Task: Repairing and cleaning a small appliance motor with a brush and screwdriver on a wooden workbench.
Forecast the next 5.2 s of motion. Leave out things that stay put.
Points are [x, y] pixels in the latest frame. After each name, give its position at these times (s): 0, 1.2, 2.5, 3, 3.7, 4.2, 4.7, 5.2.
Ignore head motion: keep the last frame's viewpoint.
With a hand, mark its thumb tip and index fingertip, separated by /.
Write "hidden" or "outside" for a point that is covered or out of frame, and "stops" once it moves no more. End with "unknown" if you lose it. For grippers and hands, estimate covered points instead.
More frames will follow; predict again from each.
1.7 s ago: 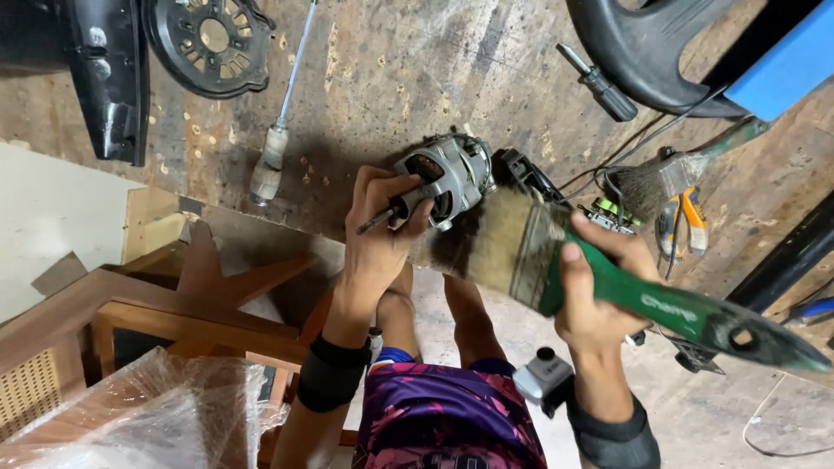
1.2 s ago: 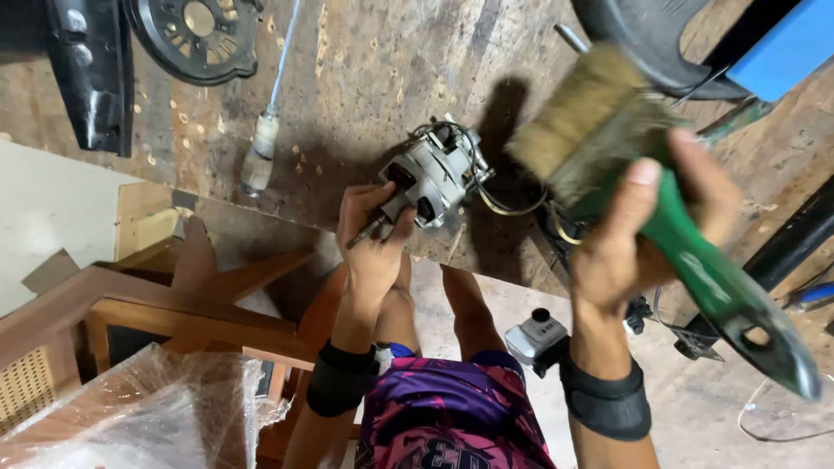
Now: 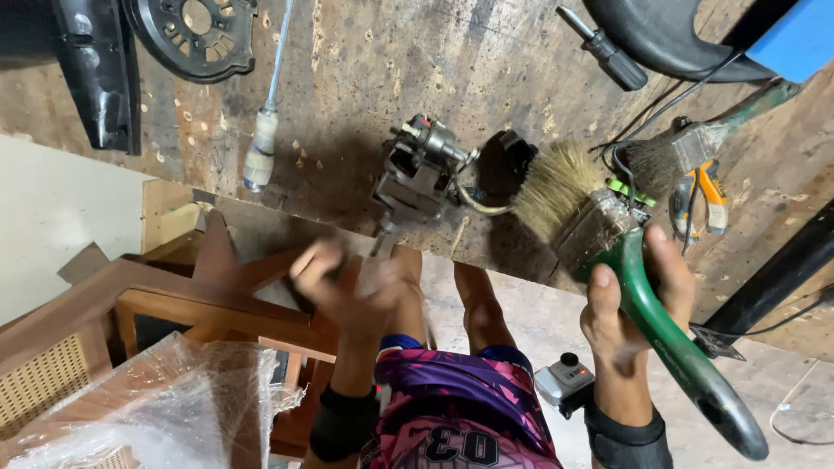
green-handled paintbrush: [628, 271] [529, 194] [500, 182] [515, 160] [454, 177] [510, 176] [582, 209] [469, 168]
small metal electric motor: [420, 172] [423, 160] [439, 159] [436, 159] [433, 166] [440, 168] [436, 158] [436, 159]
left hand: [386, 260]/[337, 254] [455, 183]/[398, 152] [474, 190]/[411, 137] [467, 184]/[407, 146] [470, 191]/[411, 136] [472, 187]/[409, 140] [467, 183]/[410, 148] [470, 183]/[411, 142]
right hand: [602, 271]/[661, 239] [513, 203]/[498, 161] [474, 178]/[482, 179] [490, 175]/[498, 167] [410, 182]/[416, 163] [471, 176]/[482, 167] [528, 208]/[544, 198] [454, 192]/[451, 162]

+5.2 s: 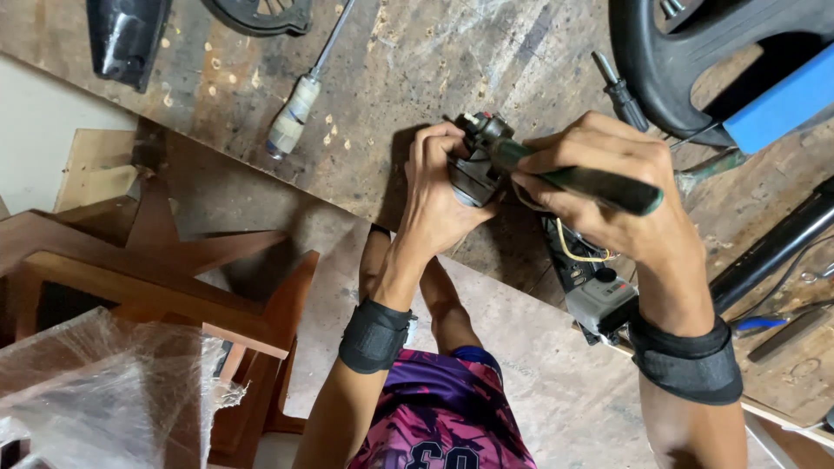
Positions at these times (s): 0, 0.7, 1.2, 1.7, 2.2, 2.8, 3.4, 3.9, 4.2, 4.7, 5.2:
green-handled paintbrush: [554, 172] [578, 176] [537, 160] [617, 184] [570, 152] [615, 165] [576, 162] [625, 180] [577, 151] [585, 217] [608, 231]
small metal electric motor: [477, 164] [479, 168] [479, 173] [476, 170] [476, 169] [469, 165] [465, 173] [469, 171] [470, 172] [459, 176] [468, 167]
left hand: [499, 193]/[461, 143] [503, 199]/[461, 144] [497, 204]/[463, 141] [498, 199]/[461, 147] [492, 196]/[459, 141] [490, 194]/[456, 149] [482, 198]/[454, 150] [483, 200]/[456, 152] [485, 200]/[456, 153] stops
right hand: [535, 191]/[534, 164] [533, 176]/[564, 178] [523, 195]/[528, 186] [603, 188]/[597, 181] [541, 172]/[547, 161] [598, 166]/[599, 148] [553, 186]/[559, 170] [604, 192]/[603, 174] [555, 171]/[556, 162] [558, 222]/[565, 205] [567, 240]/[614, 220]

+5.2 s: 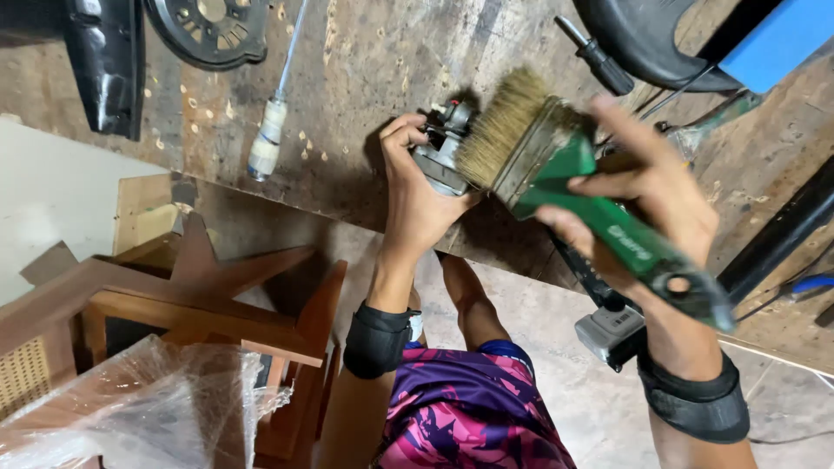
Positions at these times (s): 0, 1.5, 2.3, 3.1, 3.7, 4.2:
green-handled paintbrush: [580, 195] [558, 163] [600, 145] [665, 134] [600, 196] [531, 175]
left hand: [476, 178]/[424, 134] [481, 181]/[442, 133] [481, 175]/[436, 130] [475, 174]/[425, 102] [476, 174]/[424, 113] [475, 179]/[411, 117]
right hand: [538, 212]/[584, 182] [562, 156]/[570, 163] [555, 147]/[583, 126] [645, 154]/[670, 138] [572, 181]/[586, 169] [531, 166]/[518, 145]

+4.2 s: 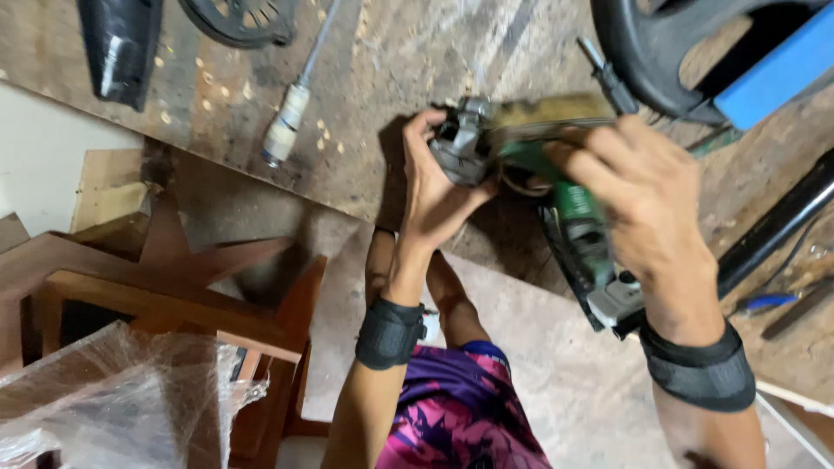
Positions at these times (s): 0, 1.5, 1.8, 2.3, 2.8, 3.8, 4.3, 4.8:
green-handled paintbrush: [568, 180] [673, 176] [588, 165] [632, 125] [667, 101] [609, 144] [606, 141] [680, 126]
small metal electric motor: [464, 143] [475, 145] [470, 146] [477, 155] stops
left hand: [496, 182]/[442, 114] [502, 176]/[448, 112] [498, 175]/[451, 121] [502, 180]/[456, 139] stops
right hand: [569, 171]/[559, 151] [619, 164]/[653, 144] [583, 177]/[584, 163] [578, 117]/[595, 115] [654, 102]/[649, 93] [579, 138]/[603, 139] [575, 114]/[611, 136] [679, 123]/[692, 121]

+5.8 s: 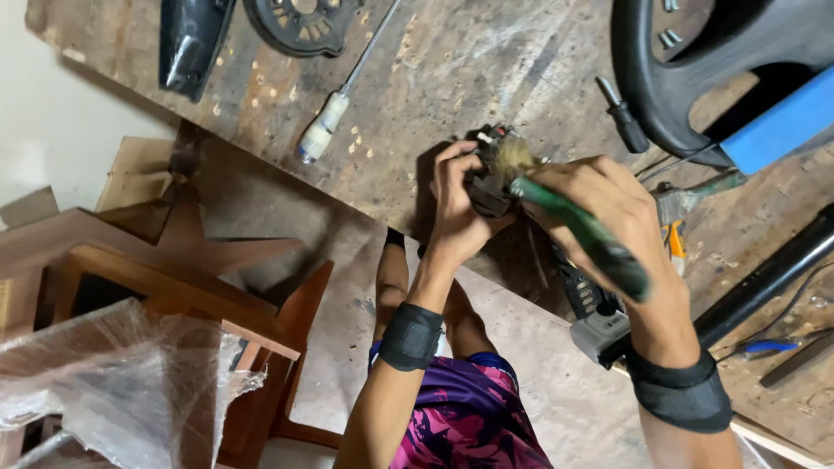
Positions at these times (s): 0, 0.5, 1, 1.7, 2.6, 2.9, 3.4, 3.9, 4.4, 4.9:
green-handled paintbrush: [560, 212] [554, 192] [598, 242] [539, 203] [536, 201] [547, 209] [678, 278] [675, 277] [590, 216] [569, 187]
small metal electric motor: [491, 176] [495, 176] [500, 172] [496, 175] [499, 171] [496, 172] [492, 180] [480, 168] [465, 159] [485, 160]
left hand: [516, 206]/[479, 163] [522, 207]/[477, 152] [528, 209]/[476, 155] [523, 203]/[472, 152] [529, 208]/[469, 150] [524, 205]/[459, 143] [507, 220]/[459, 166] [494, 208]/[444, 163] [491, 203]/[434, 158] [501, 203]/[450, 142]
right hand: [537, 215]/[540, 176] [522, 196]/[526, 166] [568, 234]/[573, 212] [528, 214]/[536, 184] [534, 222]/[547, 198] [539, 221]/[550, 197] [646, 252]/[681, 251] [647, 279]/[681, 270] [567, 217]/[565, 200] [563, 186]/[567, 166]

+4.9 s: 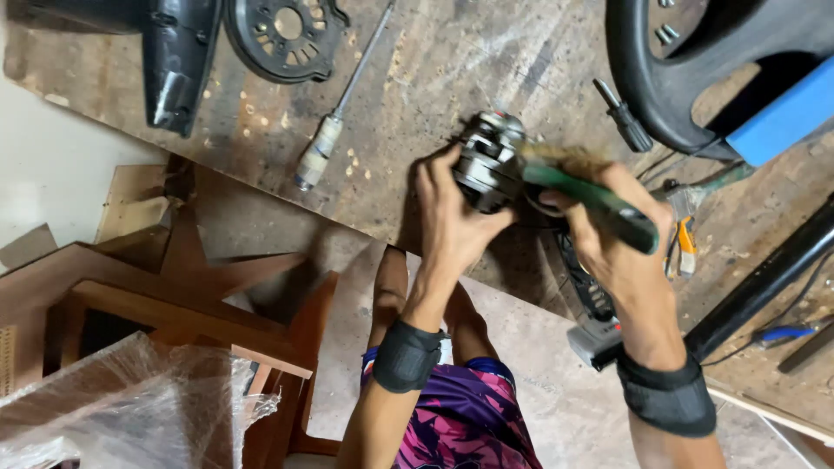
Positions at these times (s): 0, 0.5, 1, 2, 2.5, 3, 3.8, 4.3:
green-handled paintbrush: [577, 191] [615, 219] [609, 187] [579, 212] [643, 196] [616, 159] [661, 161] [570, 102]
small metal electric motor: [489, 163] [495, 154] [504, 147] [490, 139] [497, 140] [493, 140] [492, 140] [488, 147]
left hand: [507, 206]/[452, 148] [505, 193]/[461, 140] [514, 189]/[484, 130] [503, 180]/[473, 117] [501, 183]/[481, 117] [504, 179]/[481, 118] [504, 176]/[496, 117] [503, 183]/[493, 117]
right hand: [571, 192]/[575, 171] [600, 212]/[607, 184] [573, 188]/[586, 149] [571, 199]/[568, 161] [606, 205]/[634, 159] [591, 161]/[601, 138] [619, 139]/[632, 138] [583, 150]/[587, 109]

